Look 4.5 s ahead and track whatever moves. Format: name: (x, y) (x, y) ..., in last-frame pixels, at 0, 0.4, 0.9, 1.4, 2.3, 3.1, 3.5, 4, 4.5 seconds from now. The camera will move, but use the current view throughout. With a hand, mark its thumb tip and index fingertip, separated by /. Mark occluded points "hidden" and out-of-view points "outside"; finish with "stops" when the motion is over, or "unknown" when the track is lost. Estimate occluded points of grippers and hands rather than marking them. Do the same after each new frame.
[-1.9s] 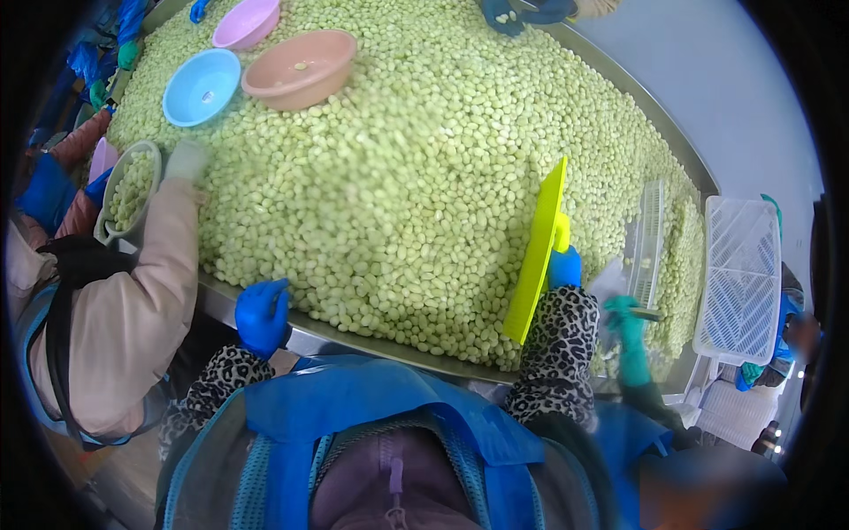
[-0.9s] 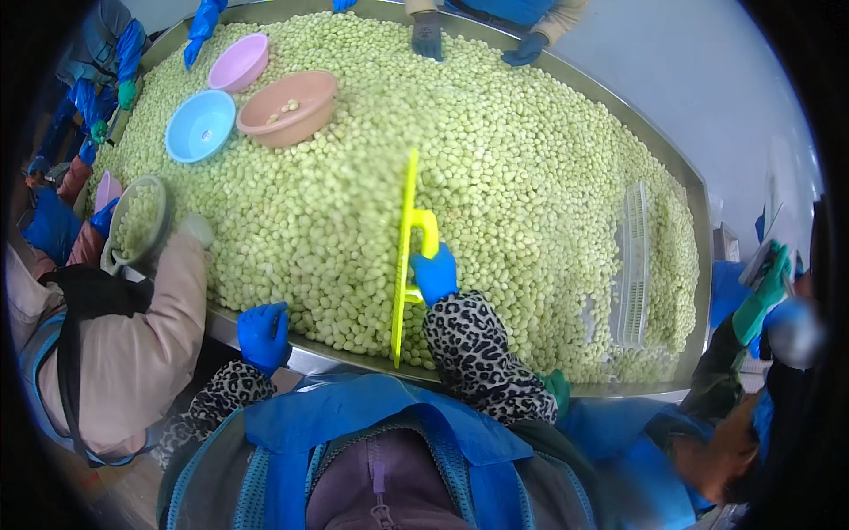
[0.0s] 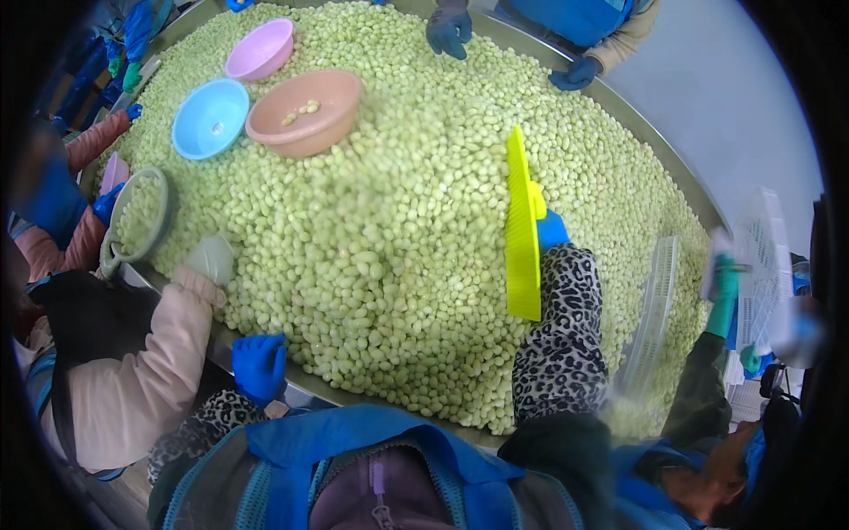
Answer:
yellow plastic trowel: (525, 223) (459, 262) (516, 314) (566, 329) (486, 299) (571, 294) (564, 266) (519, 255) (508, 325)
left hand: (281, 352)/(282, 340) (282, 349)/(281, 337) (278, 347)/(277, 331) (294, 352)/(297, 338) (303, 350)/(301, 336) (284, 333)/(284, 321) (287, 349)/(288, 334) (293, 352)/(299, 336) (424, 328)/(430, 317)
right hand: (521, 216)/(523, 216) (468, 265)/(470, 254) (519, 312)/(527, 307) (566, 332)/(573, 333) (487, 296)/(488, 296) (576, 296)/(576, 298) (568, 269)/(571, 273) (528, 258)/(530, 248) (515, 331)/(524, 320)

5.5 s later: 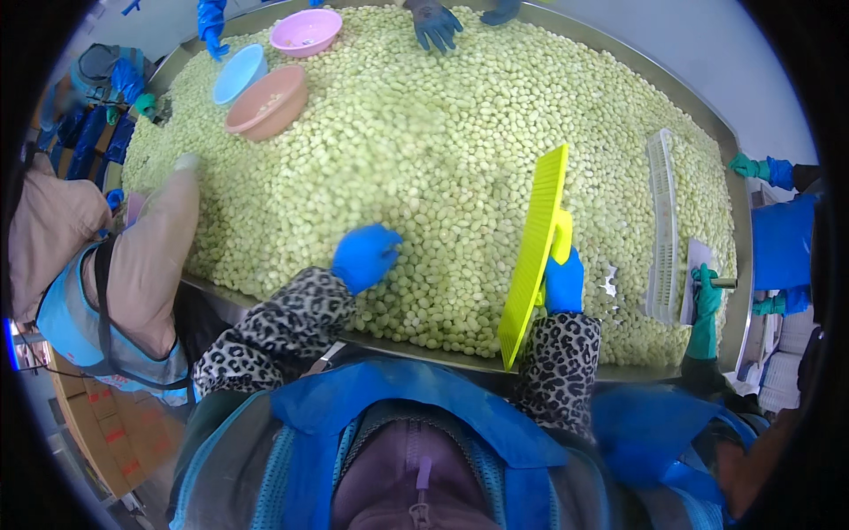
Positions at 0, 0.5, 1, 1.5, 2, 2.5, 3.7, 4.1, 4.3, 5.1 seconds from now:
yellow plastic trowel: (537, 252) (598, 254) (548, 259) (530, 271) (524, 270) (519, 272) (513, 269) (513, 272) (514, 272) (521, 276)
left hand: (395, 251)/(397, 242) (328, 214)/(347, 213) (298, 155)/(311, 149) (284, 84)/(271, 77) (467, 225)/(469, 223) (465, 226)/(465, 225) (468, 193)/(463, 185) (458, 170)/(456, 169) (369, 114)/(380, 109) (307, 94)/(309, 94)
right hand: (540, 251)/(550, 245) (602, 259)/(609, 263) (549, 257)/(550, 256) (535, 263)/(536, 257) (526, 268)/(533, 264) (523, 270)/(529, 268) (516, 269)/(524, 268) (516, 264)/(524, 266) (516, 264)/(524, 265) (521, 270)/(527, 270)

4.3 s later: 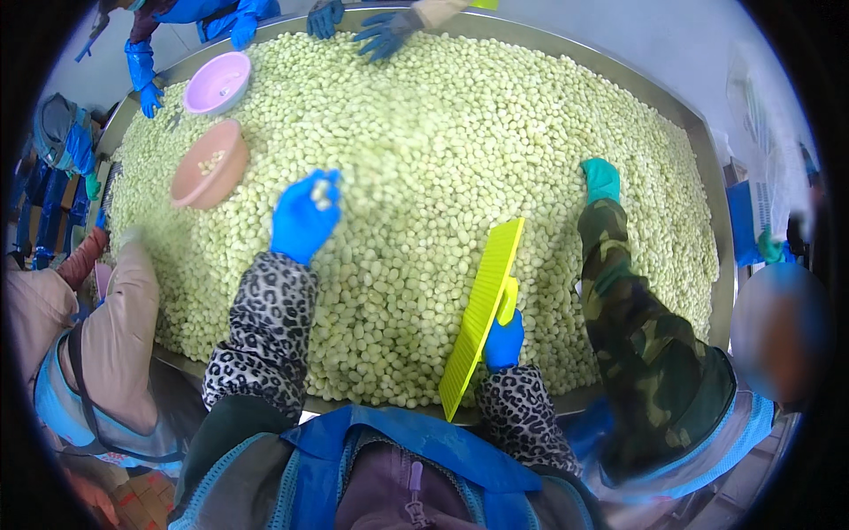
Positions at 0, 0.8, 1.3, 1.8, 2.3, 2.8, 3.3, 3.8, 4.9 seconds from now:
yellow plastic trowel: (484, 315) (492, 318) (485, 315) (486, 315) (486, 315) (486, 317) (480, 308) (538, 272) (458, 310)
left hand: (309, 181)/(321, 171) (249, 151)/(252, 148) (398, 156)/(397, 150) (394, 157)/(393, 156) (392, 159)/(388, 155) (375, 160)/(369, 156) (200, 156)/(199, 147) (374, 220)/(374, 214) (330, 271)/(334, 260)
right hand: (486, 309)/(495, 305) (491, 312)/(498, 310) (484, 315)/(492, 311) (482, 313)/(492, 309) (481, 314)/(491, 308) (484, 313)/(487, 308) (483, 308)/(492, 298) (541, 271)/(553, 271) (475, 313)/(475, 296)

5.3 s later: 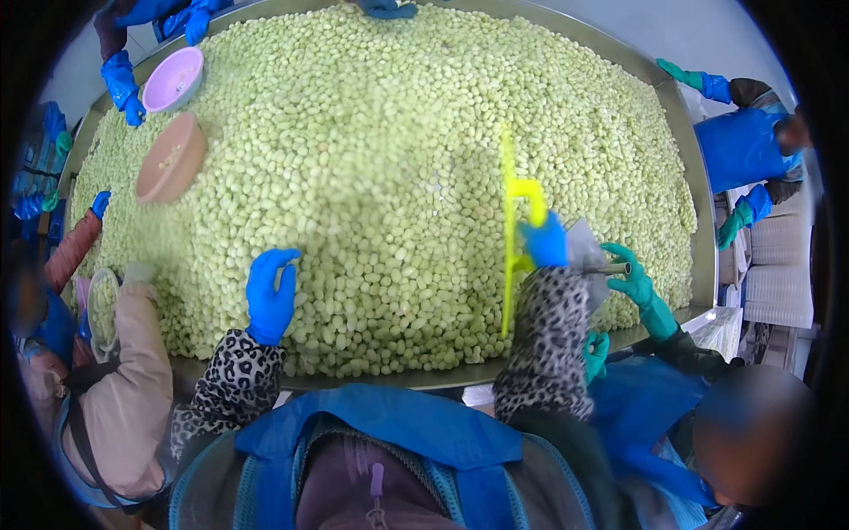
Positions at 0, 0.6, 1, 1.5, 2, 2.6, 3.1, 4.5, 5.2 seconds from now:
yellow plastic trowel: (513, 231) (484, 250) (471, 253) (474, 267) (468, 263) (468, 265) (468, 263) (466, 262) (479, 264)
left hand: (291, 269)/(294, 256) (299, 276)/(306, 265) (325, 273)/(329, 263) (384, 242)/(387, 235) (389, 228)/(388, 224) (388, 242)/(386, 234) (373, 287)/(370, 276) (410, 236)/(401, 233) (149, 153)/(151, 151)
right hand: (515, 225)/(530, 221) (490, 247)/(497, 239) (475, 252)/(484, 243) (477, 263)/(484, 261) (473, 263)/(481, 258) (475, 263)/(483, 258) (473, 262)/(482, 258) (473, 262)/(482, 257) (481, 262)/(488, 255)

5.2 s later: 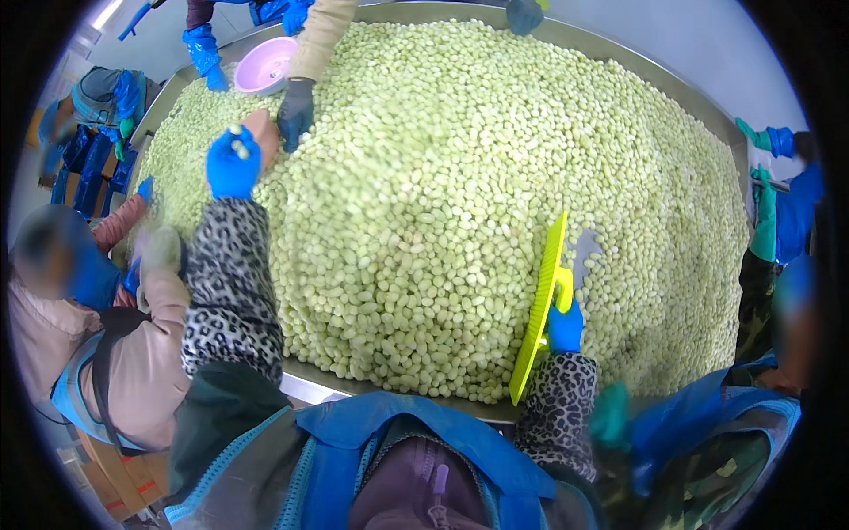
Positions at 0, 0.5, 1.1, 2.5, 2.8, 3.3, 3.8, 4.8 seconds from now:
yellow plastic trowel: (544, 306) (548, 310) (539, 305) (578, 280) (543, 291) (553, 279) (556, 294) (562, 269)
left hand: (237, 133)/(239, 131) (323, 129)/(325, 128) (410, 174)/(414, 162) (360, 247)/(372, 245) (356, 259)/(368, 253) (355, 255)/(371, 250) (332, 245)/(348, 236) (333, 176)/(342, 171)
right hand: (547, 304)/(554, 299) (549, 308)/(558, 299) (543, 303)/(550, 298) (581, 291)/(605, 287) (548, 305)/(573, 303) (558, 299)/(586, 301) (561, 305)/(583, 299) (565, 269)/(573, 264)

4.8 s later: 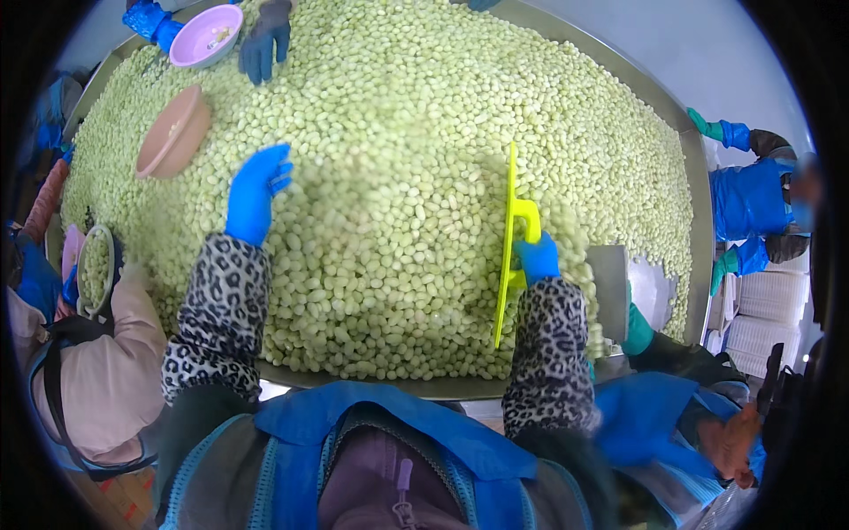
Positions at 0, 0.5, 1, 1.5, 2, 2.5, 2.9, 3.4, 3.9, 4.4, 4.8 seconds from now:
yellow plastic trowel: (512, 244) (417, 265) (536, 245) (523, 252) (455, 200) (451, 211) (449, 213) (457, 218) (429, 235) (429, 247) (486, 254)
left hand: (275, 152)/(283, 147) (298, 201)/(311, 192) (275, 250)/(288, 244) (361, 241)/(371, 238) (333, 228)/(346, 225) (401, 168)/(402, 157) (337, 127)/(330, 121) (187, 101)/(165, 95) (400, 215)/(400, 206) (396, 220)/(393, 216) (177, 100)/(175, 96)
right hand: (515, 244)/(522, 238) (430, 268)/(438, 256) (546, 235)/(541, 230) (531, 246)/(527, 237) (458, 194)/(460, 193) (455, 203)/(455, 203) (453, 205)/(451, 204) (458, 211)/(459, 209) (425, 226)/(420, 221) (428, 234)/(421, 235) (490, 250)/(494, 239)

